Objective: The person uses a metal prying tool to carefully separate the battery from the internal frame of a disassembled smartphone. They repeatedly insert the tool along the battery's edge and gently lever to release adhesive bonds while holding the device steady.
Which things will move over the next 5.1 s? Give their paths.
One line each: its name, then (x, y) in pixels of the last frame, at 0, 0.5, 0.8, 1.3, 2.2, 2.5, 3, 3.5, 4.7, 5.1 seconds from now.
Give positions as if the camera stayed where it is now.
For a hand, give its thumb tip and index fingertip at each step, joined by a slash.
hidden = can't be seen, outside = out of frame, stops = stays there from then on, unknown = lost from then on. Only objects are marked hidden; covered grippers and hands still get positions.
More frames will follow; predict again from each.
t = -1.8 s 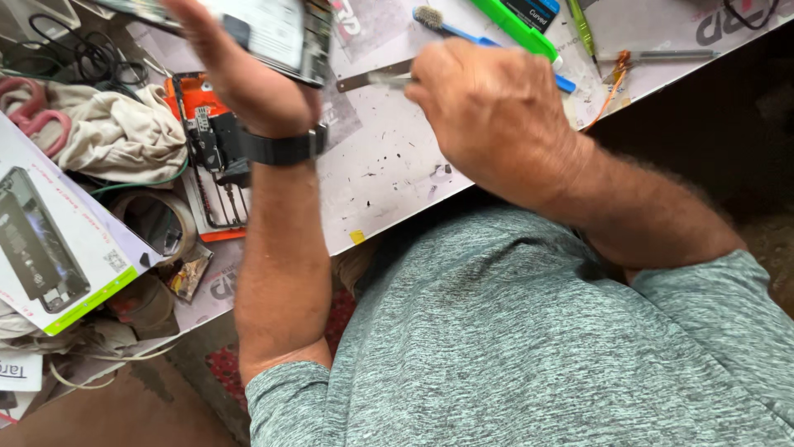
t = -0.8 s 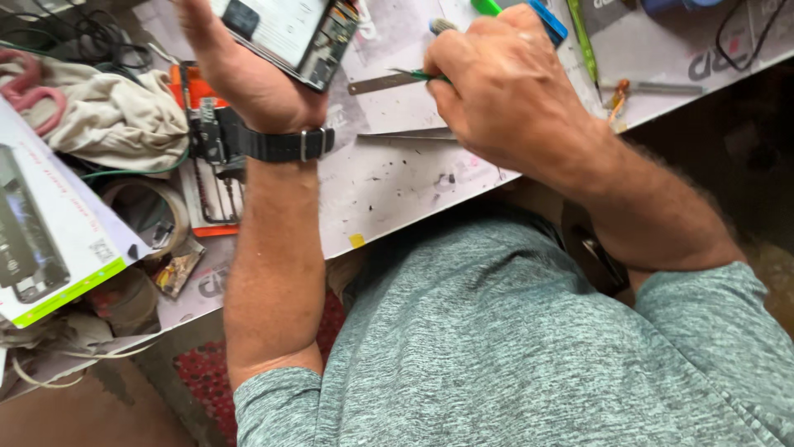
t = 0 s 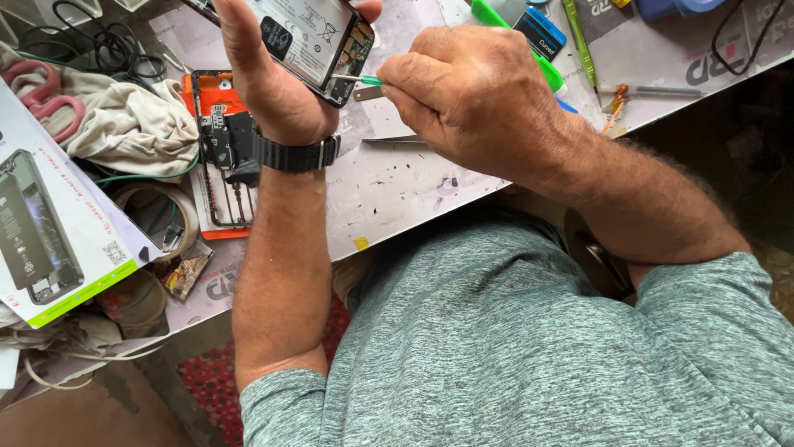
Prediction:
opened smartphone with exposed battery: (283, 21) (298, 22) (291, 20) (288, 13) (301, 3) outside outside outside (282, 34) (302, 48)
small green precision screwdriver: (377, 82) (366, 85) (372, 93) (368, 95) (391, 91) (396, 90) (417, 93) (423, 98) (399, 97) (400, 100)
left hand: (221, 16)/outside (222, 17)/outside (200, 2)/outside outside (251, 1)/outside (298, 47)/outside (345, 77)/outside (359, 89)/outside (320, 96)/(338, 18) (344, 113)/(355, 37)
right hand: (394, 91)/(398, 80) (382, 92)/(410, 95) (374, 104)/(381, 93) (373, 101)/(376, 89) (397, 95)/(396, 93) (401, 98)/(402, 92) (423, 99)/(424, 89) (426, 105)/(428, 94) (406, 104)/(414, 98) (424, 101)/(444, 95)

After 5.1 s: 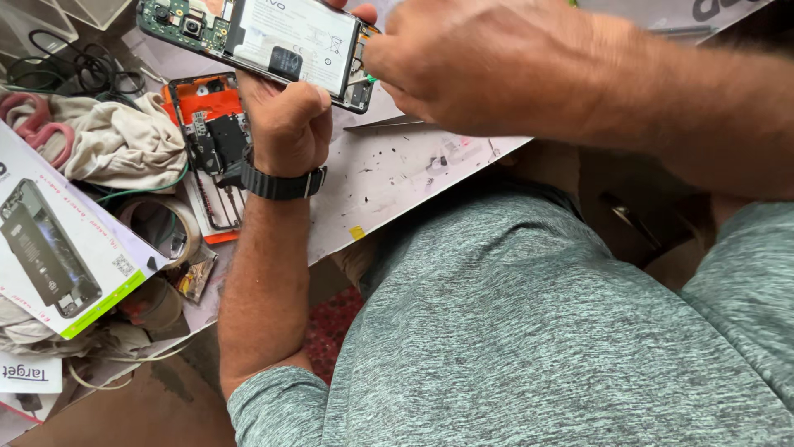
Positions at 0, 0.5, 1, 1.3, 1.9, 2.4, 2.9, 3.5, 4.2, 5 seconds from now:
opened smartphone with exposed battery: (261, 35) (258, 32) (251, 21) (247, 22) (247, 18) (244, 16) (233, 11) (240, 6) (230, 4) (231, 2)
left hand: (317, 99)/(315, 14) (299, 85)/(296, 20) (289, 76)/(308, 11) (296, 82)/(320, 8) (303, 81)/outside (308, 73)/outside (302, 71)/outside (305, 76)/outside (304, 71)/outside (308, 72)/outside
right hand: (396, 76)/(417, 67) (377, 76)/(389, 63) (384, 74)/(387, 66) (375, 88)/(384, 75) (371, 86)/(379, 80) (371, 84)/(381, 80) (364, 82)/(376, 78) (370, 83)/(380, 79) (364, 81)/(376, 78) (365, 84)/(372, 85)

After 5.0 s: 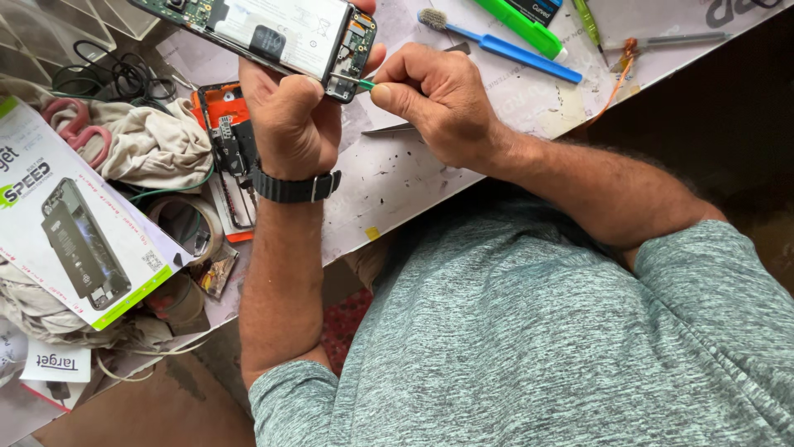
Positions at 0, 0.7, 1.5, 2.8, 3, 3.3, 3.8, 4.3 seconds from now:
opened smartphone with exposed battery: (253, 22) (252, 25) (251, 31) (247, 39) (255, 48) (265, 61) (244, 32) (247, 36)
small green precision screwdriver: (371, 84) (374, 84) (371, 89) hidden hidden hidden (492, 52) (492, 52)
metal tweezers with flat prying end: (395, 128) (395, 128) (395, 128) (395, 128) (395, 128) (406, 127) (370, 85) (366, 83)
left hand: (321, 84)/(326, 7) (318, 81)/(314, 8) (319, 97)/(320, 23) (309, 89)/(310, 39) (307, 84)/(299, 41) (303, 80)/(295, 45) (309, 86)/(313, 18) (314, 90)/(321, 27)

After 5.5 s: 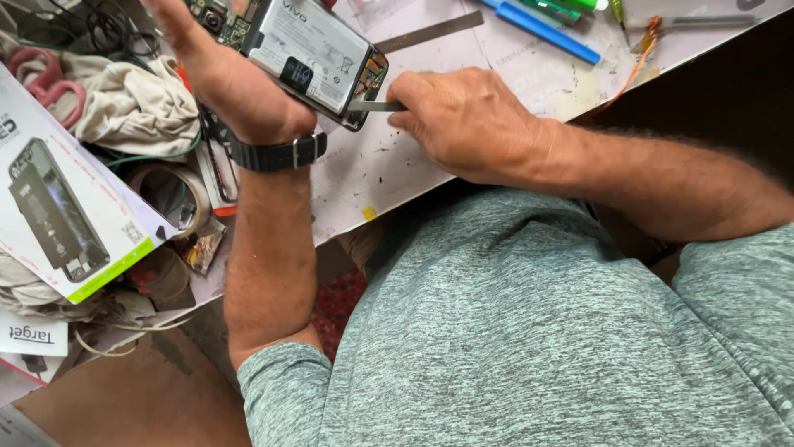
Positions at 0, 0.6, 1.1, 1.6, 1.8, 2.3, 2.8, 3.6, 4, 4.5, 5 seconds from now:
opened smartphone with exposed battery: (283, 40) (259, 41) (267, 39) (270, 38) (272, 38) (249, 30) (231, 14) (251, 13) (247, 19) (284, 19) (262, 21)
metal tweezers with flat prying end: (392, 107) (378, 120) (372, 108) (365, 104) (361, 95) (360, 99) (343, 72) (355, 79) (349, 84) (361, 91) (357, 83)
left hand: (160, 20)/outside (163, 51)/(132, 13) (169, 40)/outside unknown
right hand: (396, 117)/(401, 106) (384, 121)/(377, 139) (378, 118)/(376, 134) (375, 112)/(377, 128) (371, 104)/(375, 120) (373, 106)/(377, 132) (357, 76)/(364, 104) (362, 86)/(365, 116) (356, 94)/(360, 120) (368, 92)/(378, 121) (366, 86)/(371, 115)

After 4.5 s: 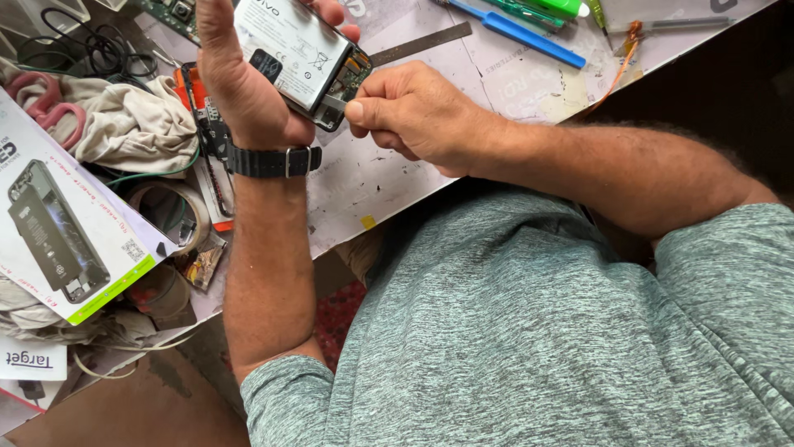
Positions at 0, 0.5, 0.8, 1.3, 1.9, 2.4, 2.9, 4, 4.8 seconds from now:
opened smartphone with exposed battery: (261, 40) (239, 43) (238, 43) (269, 41) (278, 38) (248, 17) (244, 13) (246, 15) (258, 38)
metal tweezers with flat prying end: (340, 106) (336, 98) (338, 98) (348, 106) (361, 102) (343, 104) (344, 107) (353, 107) (375, 110)
left hand: outside (151, 17)/(270, 11) (163, 29)/(269, 11) (186, 21)/(292, 14) (179, 55)/outside (191, 59)/outside (228, 51)/outside (176, 73)/outside (222, 66)/outside
right hand: (348, 106)/(359, 133) (346, 100)/(353, 128) (348, 98)/(354, 127) (358, 106)/(369, 131) (370, 107)/(381, 132) (354, 108)/(363, 135) (353, 108)/(364, 137) (360, 116)/(367, 136) (382, 124)/(385, 137)

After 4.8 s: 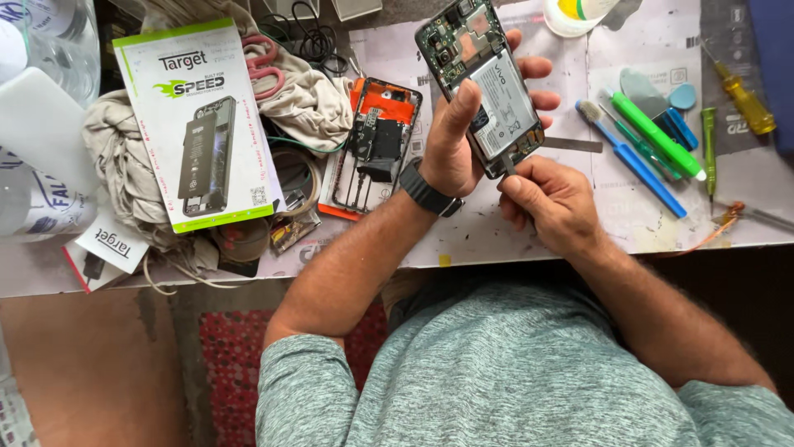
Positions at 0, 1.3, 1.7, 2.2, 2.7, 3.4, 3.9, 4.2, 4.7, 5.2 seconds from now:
opened smartphone with exposed battery: (480, 84) (477, 77) (481, 79) (477, 78) (472, 90) (482, 94) (484, 102) (489, 104) (493, 108) (495, 112)
metal tweezers with flat prying end: (510, 168) (495, 159) (495, 160) (495, 153) (510, 165) (503, 153) (506, 154) (506, 154) (512, 154) (530, 155)
left hand: (464, 93)/(512, 38) (480, 100)/(511, 32) (484, 89)/(516, 39) (487, 80)/(515, 41) (474, 79)/(510, 58) (461, 67)/(504, 86) (459, 74)/(502, 92) (463, 79)/(505, 94) (471, 80)/(515, 107) (459, 84)/(517, 110)
right hand: (512, 181)/(505, 191) (494, 173)/(491, 185) (493, 175)/(489, 185) (499, 168)/(508, 185) (509, 178)/(529, 180) (508, 165)/(525, 178) (511, 167)/(527, 175) (513, 165)/(533, 173) (519, 164)/(542, 169) (538, 161)/(543, 162)

